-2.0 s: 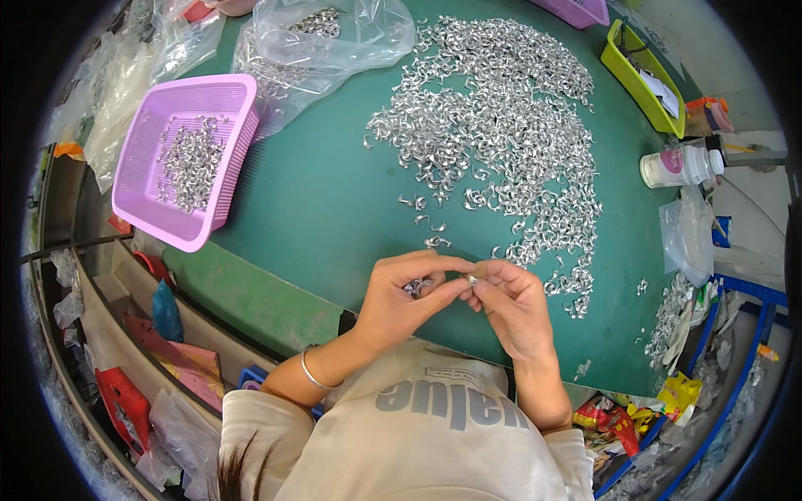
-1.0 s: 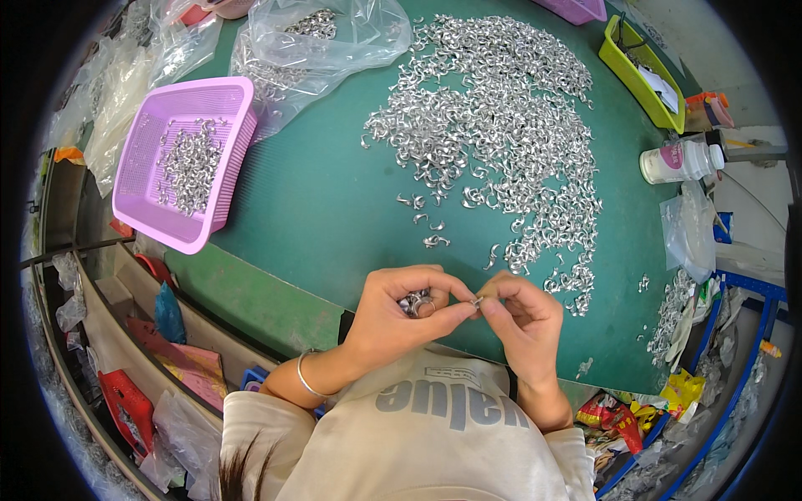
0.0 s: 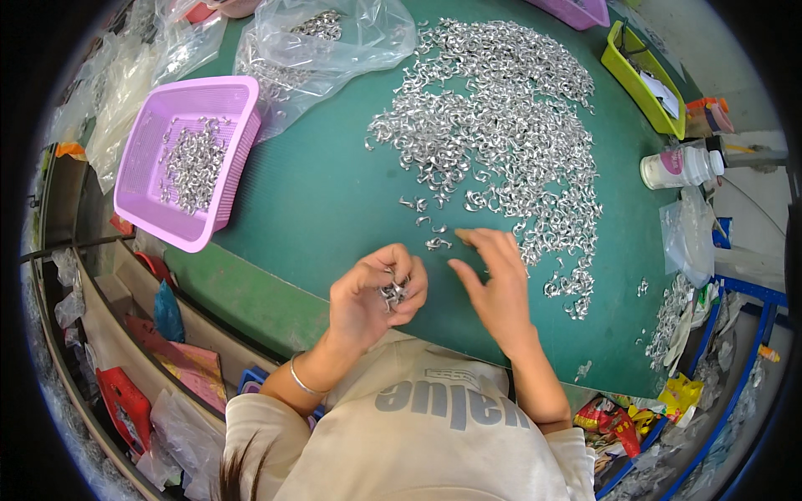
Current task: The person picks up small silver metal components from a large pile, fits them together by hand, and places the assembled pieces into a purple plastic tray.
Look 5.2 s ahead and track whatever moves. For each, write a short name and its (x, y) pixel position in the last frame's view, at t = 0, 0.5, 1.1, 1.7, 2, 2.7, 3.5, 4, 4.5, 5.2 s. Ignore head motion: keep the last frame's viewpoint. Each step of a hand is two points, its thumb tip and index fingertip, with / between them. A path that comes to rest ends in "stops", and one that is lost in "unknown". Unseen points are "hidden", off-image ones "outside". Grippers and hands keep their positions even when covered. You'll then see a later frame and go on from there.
handful of small silver metal parts: (392, 294) (407, 283) (403, 308) (398, 318) (399, 323) (387, 315) (406, 273) (403, 307) (400, 319) (403, 319)
small curved silver metal part: hidden (460, 269) (469, 303) (467, 315) (470, 319) (459, 314) hidden hidden hidden hidden
small curved silver metal part: hidden hidden hidden hidden hidden hidden (456, 262) (472, 300) (473, 313) (476, 318)
left hand: (386, 269)/(391, 283) (448, 283)/(451, 267) (455, 314)/(463, 292) (450, 320)/(461, 303) (451, 322)/(465, 307) (436, 307)/(446, 295) (448, 276)/(449, 261) (457, 305)/(461, 287) (459, 320)/(460, 301) (461, 325)/(464, 306)
right hand: (460, 258)/(466, 240) (465, 275)/(465, 267) (473, 315)/(486, 299) (471, 324)/(485, 312) (475, 329)/(488, 320) (476, 317)/(487, 304) (469, 273)/(470, 265) (473, 310)/(486, 293) unknown

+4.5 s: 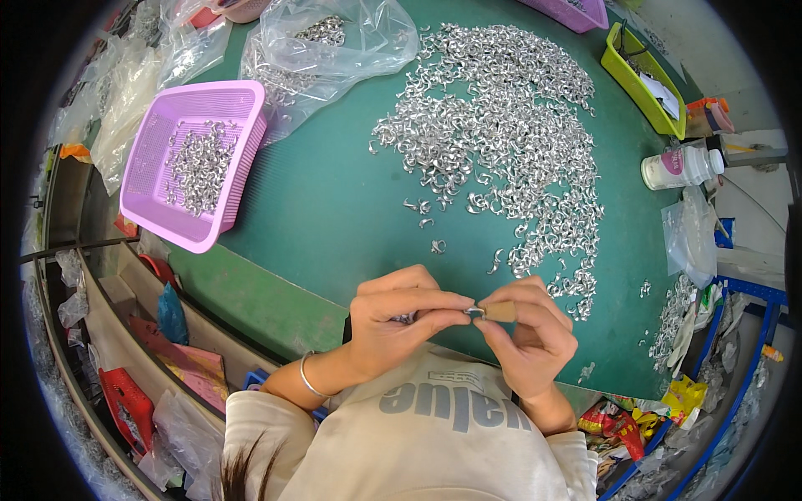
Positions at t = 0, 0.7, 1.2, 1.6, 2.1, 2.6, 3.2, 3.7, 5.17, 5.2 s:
handful of small silver metal parts: (403, 318) (407, 318) (419, 306) (423, 323) (391, 287) (387, 276) (384, 267) (420, 302) (431, 348) (431, 349)
small curved silver metal part: hidden hidden hidden hidden hidden hidden (460, 255) (478, 294) (504, 328) (504, 328)
left hand: (462, 319)/(462, 300) (463, 324)/(467, 306) (464, 314)/(463, 316) (460, 284)/(472, 313) (402, 258)/(410, 273) (402, 241)/(413, 260) (413, 251)/(423, 253) (464, 305)/(463, 288) (482, 337)/(498, 326) (482, 337)/(498, 327)

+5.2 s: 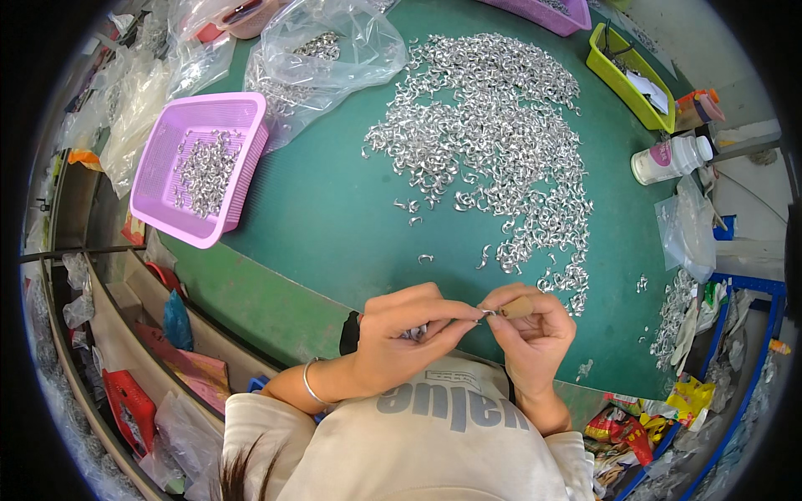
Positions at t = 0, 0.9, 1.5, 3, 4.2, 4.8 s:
handful of small silver metal parts: (414, 332) (376, 272) (395, 302) hidden hidden hidden
small curved silver metal part: (426, 258) (434, 263) (452, 294) hidden hidden hidden
left hand: (465, 323)/(478, 309) (409, 264)/(414, 256) (446, 306)/(441, 288) (473, 299)/(478, 307) (476, 265)/(480, 256) (466, 275)/(478, 261)
right hand: (489, 321)/(508, 305) (442, 267)/(442, 254) (458, 304)/(454, 284) (503, 271)/(534, 243) (555, 275)/(572, 254) (522, 310)/(523, 300)

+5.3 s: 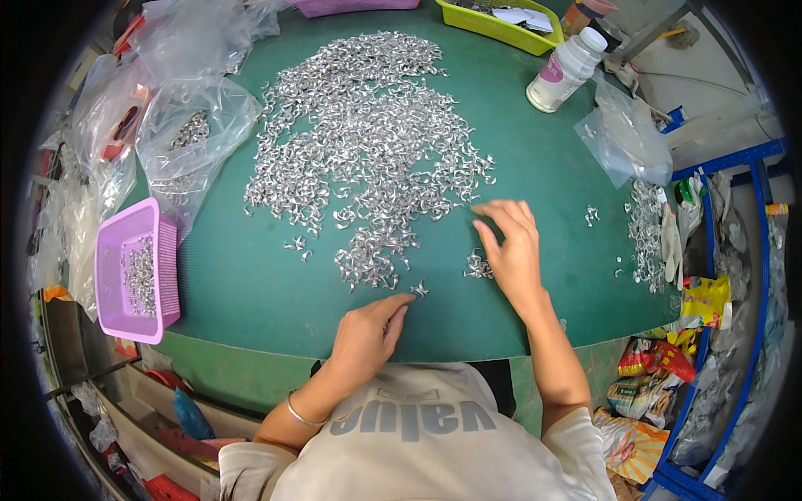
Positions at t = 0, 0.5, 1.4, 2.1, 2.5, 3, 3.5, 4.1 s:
handful of small silver metal parts: hidden (389, 333) (391, 351) (383, 364) (383, 360) (383, 366) (118, 316) (326, 325)
small curved silver metal part: hidden hidden (434, 322) (441, 334) (438, 349) (441, 356) hidden hidden
left hand: (401, 311)/(409, 298) (413, 322)/(419, 306) (431, 332)/(423, 315) (421, 348)/(421, 334) (427, 360)/(429, 353) (427, 367)/(427, 358) (120, 285)/(119, 283) (357, 307)/(359, 297)
right hand: (480, 226)/(479, 213) (470, 256)/(463, 240) (436, 321)/(423, 324) (436, 343)/(428, 332) (441, 350)/(431, 345) (442, 354)/(430, 350) (489, 277)/(500, 251) (487, 268)/(491, 255)

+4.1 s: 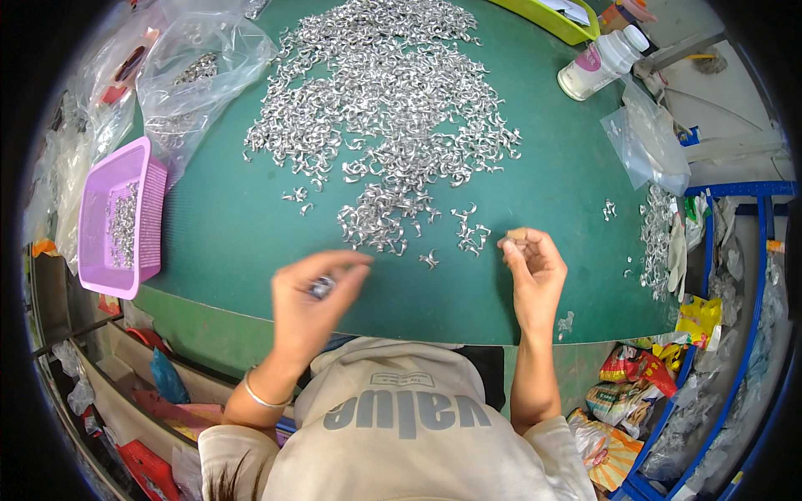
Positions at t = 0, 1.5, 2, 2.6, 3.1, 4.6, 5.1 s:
handful of small silver metal parts: (321, 287) (407, 326) (409, 323) (404, 297) (400, 304) (397, 310) (397, 314)
small curved silver metal part: (505, 243) (445, 308) hidden hidden hidden hidden hidden
small curved silver metal part: hidden hidden hidden (471, 277) (460, 301) (453, 311) (454, 312)
left hand: (358, 269)/(362, 258) (432, 296)/(438, 313) (435, 281)/(449, 302) (448, 297)/(449, 279) (447, 307)/(450, 294) (447, 319)/(448, 311) (446, 318)/(449, 311)
right hand: (503, 245)/(509, 231) (510, 273)/(510, 259) (499, 244)/(500, 235) (480, 279)/(476, 273) (460, 312)/(467, 289) (463, 313)/(455, 307) (467, 316)/(458, 313)

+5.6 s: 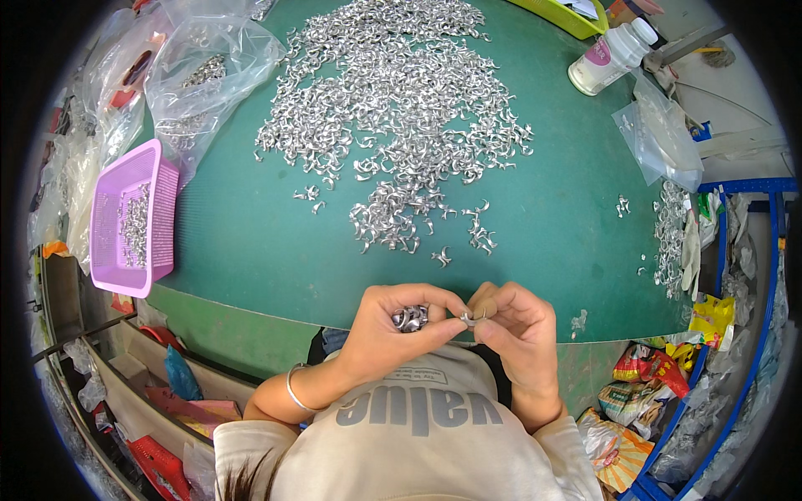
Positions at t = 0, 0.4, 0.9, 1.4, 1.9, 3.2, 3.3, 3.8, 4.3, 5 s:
handful of small silver metal parts: (410, 318) (410, 320) (409, 335) (405, 328) hidden (424, 275) (425, 277) (423, 296) (421, 303) (422, 304)
small curved silver metal part: (469, 319) (469, 321) (476, 334) (466, 315) hidden hidden hidden hidden hidden hidden
small curved silver metal part: hidden hidden hidden hidden hidden (476, 283) (480, 283) (480, 293) (487, 305) (433, 278)
left hand: (458, 324)/(464, 311) (456, 325)/(462, 313) (460, 334)/(471, 322) (453, 324)/(459, 311) outside (469, 277)/(472, 269) (469, 281)/(470, 277) (472, 303)/(478, 291) (471, 305)/(473, 300) (441, 285)/(448, 295)
right hand: (470, 328)/(480, 320) (468, 329)/(473, 315) (469, 329)/(468, 311) (464, 318)/(465, 297) (475, 265)/(471, 255) (483, 291)/(498, 253) (482, 292)/(499, 257) (478, 303)/(481, 285) (481, 309)/(491, 294) (525, 244)/(533, 234)

